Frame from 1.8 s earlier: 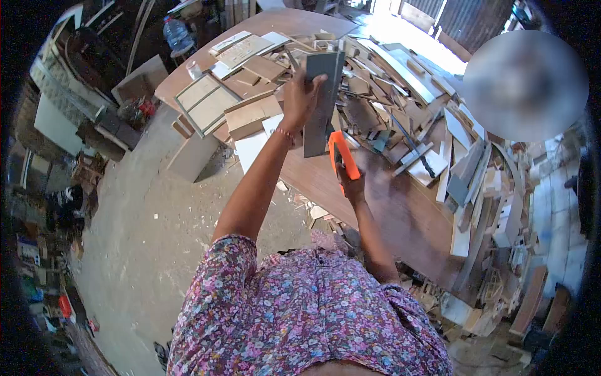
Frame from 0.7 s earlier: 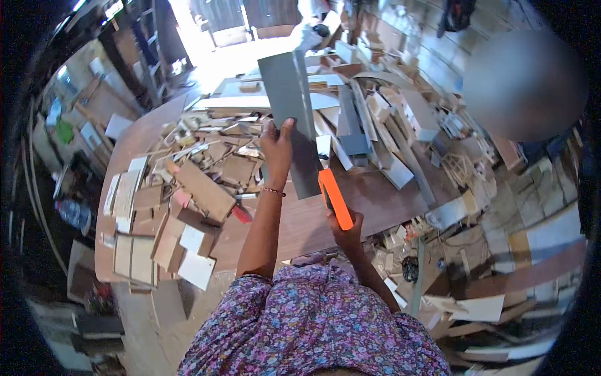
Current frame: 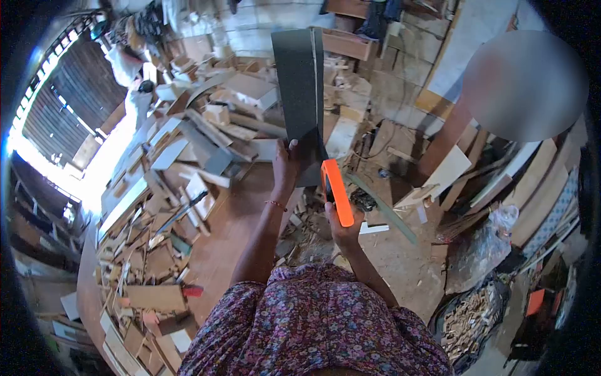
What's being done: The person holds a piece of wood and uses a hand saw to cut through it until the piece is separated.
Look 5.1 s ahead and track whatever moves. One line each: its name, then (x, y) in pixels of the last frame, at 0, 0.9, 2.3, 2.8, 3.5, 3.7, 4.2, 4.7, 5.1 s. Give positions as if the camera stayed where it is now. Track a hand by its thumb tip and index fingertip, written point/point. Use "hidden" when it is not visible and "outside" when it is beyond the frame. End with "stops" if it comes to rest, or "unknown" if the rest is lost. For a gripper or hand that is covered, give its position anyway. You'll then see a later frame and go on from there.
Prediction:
grey wooden board: (301, 110) (382, 91) (369, 95) (369, 102) (370, 98) (371, 99) (368, 103) (369, 106) (364, 108)
hand saw with orange handle: (331, 169) (392, 111) (376, 87) (379, 86) (378, 93) (382, 91) (378, 86) (382, 95) (380, 94)
left hand: (294, 140)/(286, 141) (371, 102)/(372, 108) (361, 95)/(357, 97) (367, 94)/(360, 94) (366, 92)/(359, 96) (368, 94)/(361, 97) (366, 98)/(361, 102) stops
right hand: (334, 204)/(332, 203) (384, 131)/(385, 135) (368, 97)/(370, 101) (372, 94)/(373, 101) (373, 104)/(374, 109) (379, 99)/(379, 103) (370, 94)/(372, 99) (378, 105)/(378, 109) (376, 103)/(374, 108)

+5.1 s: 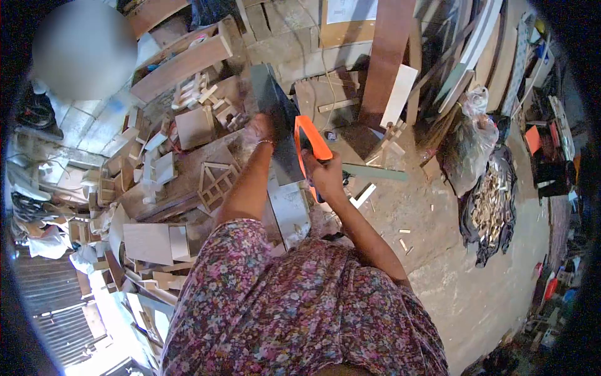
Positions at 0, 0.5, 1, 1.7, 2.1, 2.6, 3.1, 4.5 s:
hand saw with orange handle: (301, 129) (299, 131) (315, 134) (300, 138) (300, 145) (308, 161) (304, 167) (309, 167)
left hand: (270, 109)/(265, 120) (269, 106)/(267, 113) (273, 105)/(267, 117) (270, 107)/(269, 119) (266, 108)/(266, 118) (271, 119)/(263, 128) (269, 128)/(253, 129) (287, 155)/(274, 141)
right hand: (307, 154)/(310, 164) (301, 162)/(305, 163) (327, 149)/(328, 153) (301, 169)/(307, 173) (303, 184)/(307, 184) (313, 198)/(317, 202) (305, 205)/(312, 211) (314, 202)/(318, 205)

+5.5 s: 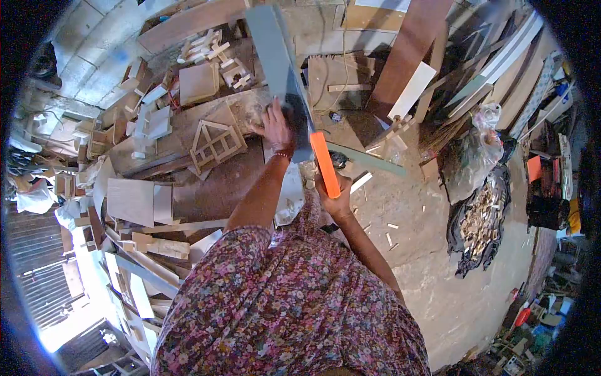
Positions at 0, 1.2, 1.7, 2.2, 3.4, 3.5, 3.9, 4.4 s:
hand saw with orange handle: (316, 138) (325, 135) (322, 143) (324, 118) (321, 139) (320, 136) (316, 126) (310, 105)
left hand: (281, 111)/(274, 98) (294, 108)/(273, 96) (291, 109)/(271, 96) (293, 109)/(273, 96) (289, 105)/(272, 97) (290, 106)/(273, 100) (287, 97)/(269, 96) (285, 76)/(270, 86)
right hand: (317, 176)/(320, 174) (331, 172)/(334, 180) (323, 184)/(328, 190) (327, 160)/(331, 158) (321, 176)/(325, 182) (321, 174)/(325, 180) (314, 164)/(318, 166) (309, 140)/(313, 143)

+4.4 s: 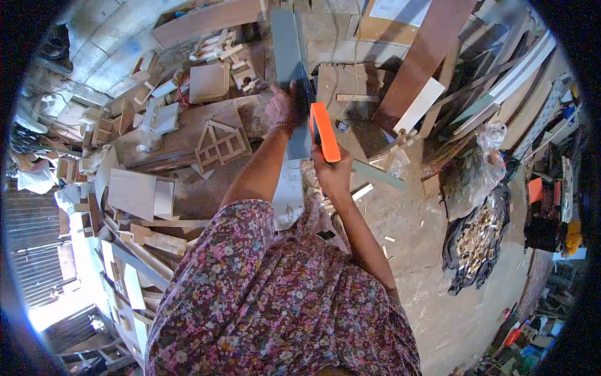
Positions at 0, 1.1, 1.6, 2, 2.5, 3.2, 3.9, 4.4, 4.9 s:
grey wooden board: (293, 84) (297, 85) (297, 84) (299, 86) (281, 77) (286, 79) (296, 77) (302, 80) (308, 84)
hand saw with orange handle: (317, 116) (326, 118) (322, 146) (322, 120) (300, 120) (302, 105) (322, 114) (318, 102) (331, 112)
left hand: (295, 83)/(279, 92) (293, 85)/(283, 97) (293, 85)/(283, 96) (293, 85)/(286, 97) (279, 74)/(274, 86) (281, 80)/(277, 86) (294, 71)/(288, 86) (296, 75)/(291, 86) (303, 76)/(299, 91)
right hand: (313, 151)/(317, 154) (329, 147)/(332, 148) (320, 185)/(324, 187) (320, 152)/(322, 159) (299, 165)/(307, 164) (305, 145)/(311, 145) (321, 156)/(327, 160) (315, 137)/(320, 143) (333, 144)/(333, 154)

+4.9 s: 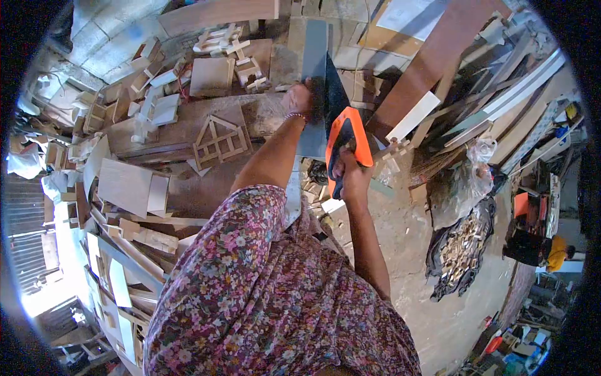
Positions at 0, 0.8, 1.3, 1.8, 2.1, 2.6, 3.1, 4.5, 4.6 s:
hand saw with orange handle: (341, 120) (339, 124) (340, 116) (338, 119) (340, 123) (339, 125) (343, 126) (347, 129) (348, 139)
left hand: (311, 80)/(304, 95) (310, 77)/(303, 88) (312, 80)/(307, 91) (312, 84)/(306, 96) (314, 83)/(304, 91) (311, 81)/(300, 86) (310, 103)/(306, 83) (322, 107)/(310, 82) (322, 109)/(313, 83)
right hand: (340, 151)/(340, 161) (338, 161)/(341, 161) (332, 151)/(334, 158) (336, 155)/(337, 161) (331, 161)/(335, 166) (329, 165)/(333, 167) (338, 163)/(341, 170) (345, 169)/(348, 174) (344, 182)/(347, 187)

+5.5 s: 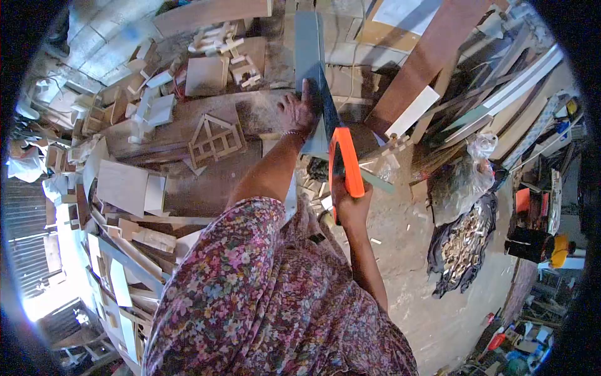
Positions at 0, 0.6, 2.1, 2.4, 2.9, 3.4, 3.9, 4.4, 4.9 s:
hand saw with orange handle: (338, 135) (342, 142) (342, 142) (336, 110) (338, 127) (337, 113) (347, 112) (347, 142) (334, 108)
left hand: (308, 106)/(302, 80) (309, 103)/(301, 79) (302, 107)/(295, 85) (309, 105)/(297, 81) (305, 106)/(299, 83) (311, 107)/(299, 86) (310, 104)/(305, 80) (309, 106)/(298, 81) (316, 94)/(298, 80)
right hand: (336, 175)/(338, 179) (340, 188)/(342, 189) (339, 188)/(341, 192) (331, 142)/(335, 149) (335, 166)/(336, 172) (329, 144)/(331, 145) (357, 137)/(360, 145) (345, 184)/(347, 185) (329, 140)/(333, 146)

